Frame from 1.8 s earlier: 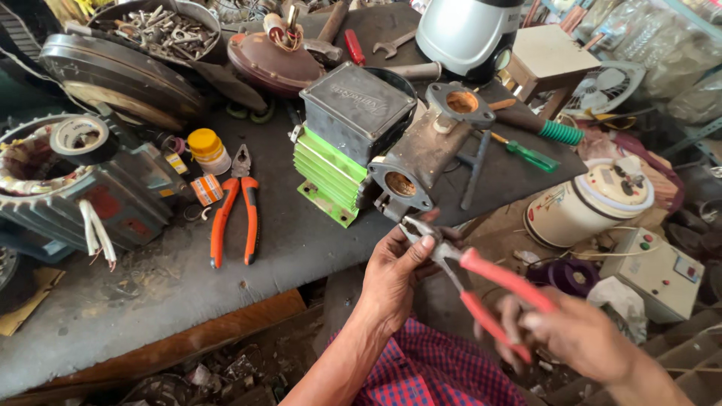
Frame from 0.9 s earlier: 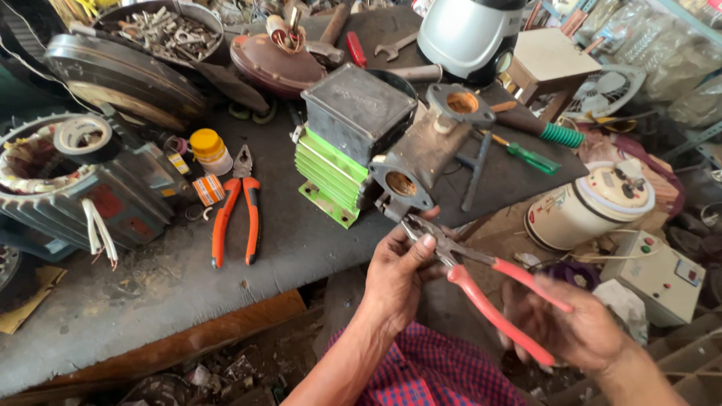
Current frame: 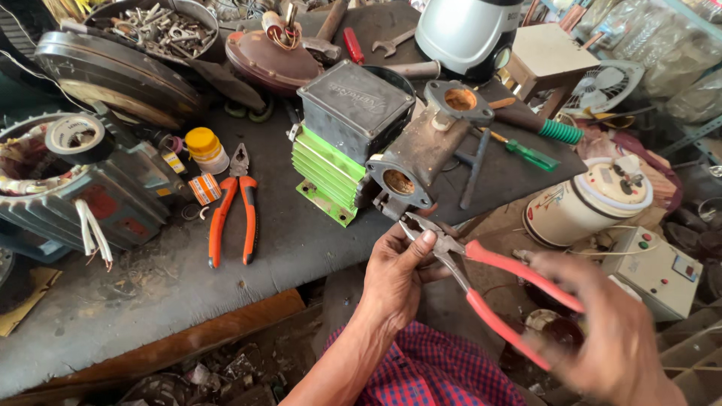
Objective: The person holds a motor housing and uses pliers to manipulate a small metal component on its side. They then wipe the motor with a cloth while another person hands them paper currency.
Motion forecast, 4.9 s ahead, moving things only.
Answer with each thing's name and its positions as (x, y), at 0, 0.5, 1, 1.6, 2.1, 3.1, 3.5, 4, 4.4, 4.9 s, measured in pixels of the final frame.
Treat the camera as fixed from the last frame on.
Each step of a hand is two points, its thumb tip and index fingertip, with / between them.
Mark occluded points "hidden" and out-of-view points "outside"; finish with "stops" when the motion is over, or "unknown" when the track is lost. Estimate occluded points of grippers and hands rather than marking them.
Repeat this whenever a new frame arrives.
right hand: (514, 334)/(532, 271) (543, 317)/(508, 303) (516, 339)/(517, 298) (521, 333)/(532, 284) (547, 303)/(509, 277) (514, 332)/(526, 264) (499, 345)/(489, 282) (517, 330)/(497, 302) (521, 300)/(510, 264) (511, 304)/(498, 263)

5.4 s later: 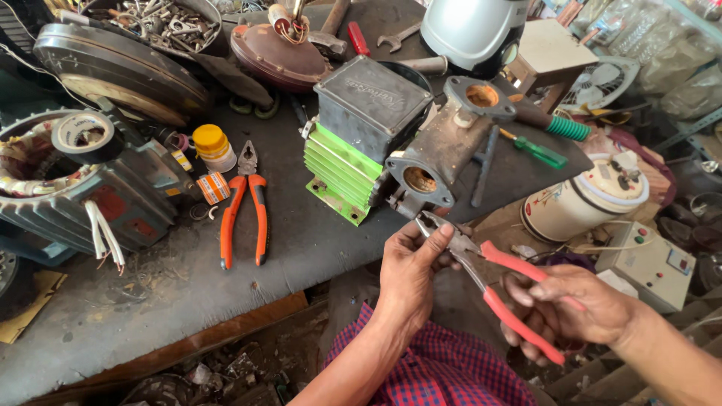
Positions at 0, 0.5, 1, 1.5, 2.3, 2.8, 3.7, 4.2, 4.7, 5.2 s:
red-handled pliers: (487, 268) (487, 266) (484, 266) (485, 264) (490, 266) (478, 274) (486, 268) (497, 265) (507, 216) (499, 221)
left hand: (447, 225)/(450, 211) (444, 223)/(448, 220) (441, 224)/(448, 211) (443, 221)/(451, 214) (449, 224)/(451, 207) (455, 236)/(448, 207) (454, 228)/(450, 216) (476, 228)/(456, 201) (463, 195)/(459, 167) (463, 194)/(462, 171)
right hand: (543, 307)/(501, 291) (523, 336)/(515, 292) (555, 299)/(509, 280) (534, 323)/(521, 287) (560, 308)/(552, 320) (526, 343)/(493, 298) (555, 310)/(542, 336) (531, 328)/(520, 282) (537, 272)/(531, 216) (541, 270)/(540, 249)

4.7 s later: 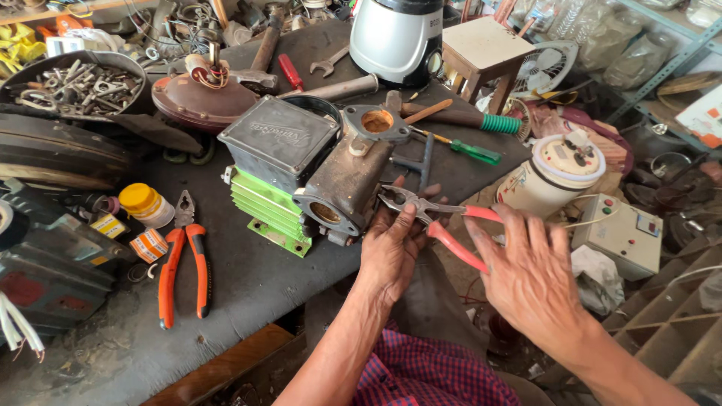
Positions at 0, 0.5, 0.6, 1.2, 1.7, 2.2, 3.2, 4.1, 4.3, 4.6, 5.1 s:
red-handled pliers: (444, 221) (445, 224) (447, 224) (454, 235) (412, 155) (402, 151) (391, 142) stops
green and grey pump motor: (302, 176) (302, 176) (302, 176) (302, 176) (303, 155) (252, 215) (182, 244) (168, 274) (174, 320) (217, 330) (250, 295)
T-handle socket wrench: (404, 161) (404, 161) (404, 161) (404, 161) (404, 161) (404, 161) (345, 154) (342, 148) stops
left hand: (407, 205)/(403, 177) (407, 205)/(405, 181) (408, 205)/(406, 184) (411, 251)/(397, 217) (360, 191)/(327, 152) (211, 252)/(220, 214) outside/(22, 228) outside/(27, 263) outside/(30, 298) (23, 351)/(50, 326) (143, 317)/(112, 341)
right hand: (489, 268)/(472, 215) (497, 264)/(494, 244) (497, 265)/(488, 252) (507, 268)/(478, 266) (428, 191)/(429, 161) (413, 182)/(418, 161) (388, 176)/(386, 155) (310, 195)/(301, 185) (316, 221)/(300, 206) (325, 237)/(304, 220) (350, 171)/(345, 172)

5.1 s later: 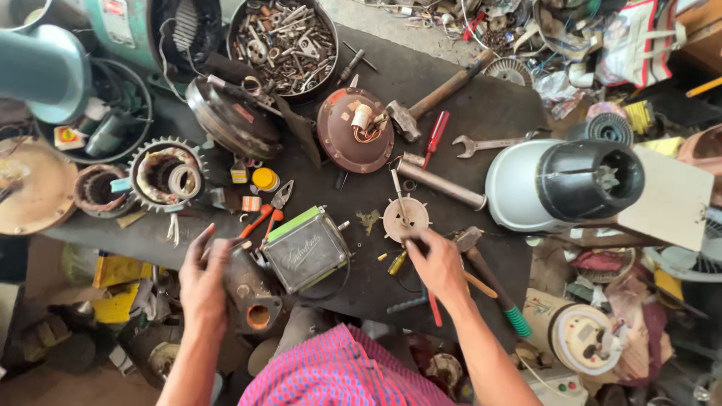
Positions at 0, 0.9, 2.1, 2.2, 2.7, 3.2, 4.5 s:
white plastic fan impeller: (405, 219) (405, 219) (409, 188) (392, 199) (397, 216) (400, 214) (402, 222)
left hand: (228, 242)/(210, 226) (252, 265)/(184, 237) (247, 270)/(186, 259) (247, 269)/(184, 258) (248, 265)/(186, 256) (249, 265)/(186, 255) (245, 275)/(184, 265)
right hand: (407, 244)/(406, 236) (342, 220)/(335, 211) (420, 197)/(427, 184) (410, 210)/(417, 200) (418, 218)/(406, 208) (342, 208)/(345, 200) (406, 238)/(404, 200)

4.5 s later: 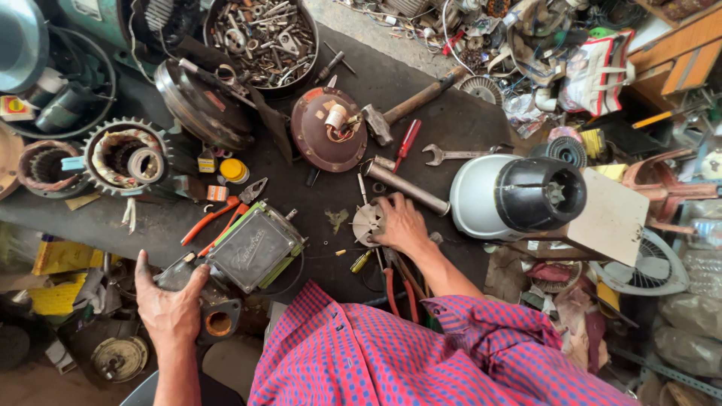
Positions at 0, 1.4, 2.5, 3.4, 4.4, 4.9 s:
green and grey pump motor: (235, 265) (227, 263) (236, 260) (252, 271) (242, 264) (246, 266)
white plastic fan impeller: (371, 224) (403, 240) (330, 208) (326, 207) (313, 203) (317, 204)
left hand: (206, 268)/(140, 255) (196, 269)/(133, 254) (206, 263)/(142, 248) (222, 281)/(179, 256) (210, 268)/(160, 242) (213, 262)/(171, 229)
right hand: (374, 240)/(374, 203) (409, 239)/(414, 206) (348, 212)/(329, 195) (325, 226)/(342, 194) (337, 215)/(335, 203) (338, 213)/(336, 199)

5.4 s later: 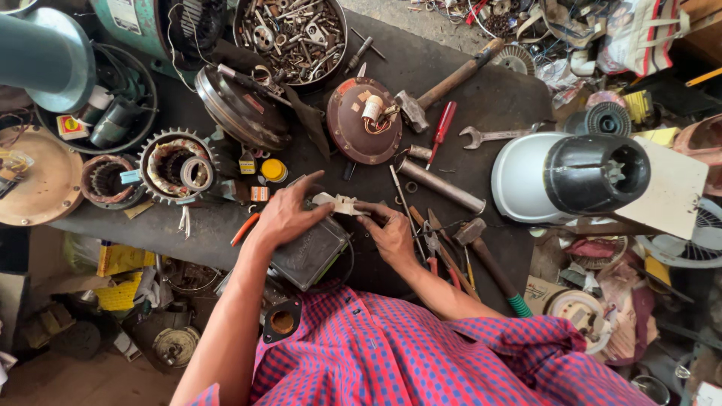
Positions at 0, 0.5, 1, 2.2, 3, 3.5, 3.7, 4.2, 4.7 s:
left hand: (328, 207)/(318, 171) (317, 209)/(324, 180) (319, 202)/(328, 178) (327, 187)/(336, 176) (322, 204)/(339, 183) (339, 198)/(341, 185) (339, 203)/(343, 185) (339, 194)/(341, 185) (341, 203)/(346, 188)
right hand: (360, 218)/(357, 206) (353, 225)/(351, 211) (352, 236)/(348, 200) (361, 208)/(360, 193) (353, 234)/(353, 197) (345, 234)/(353, 193) (346, 234)/(352, 190) (344, 231)/(353, 181) (345, 233)/(347, 189)

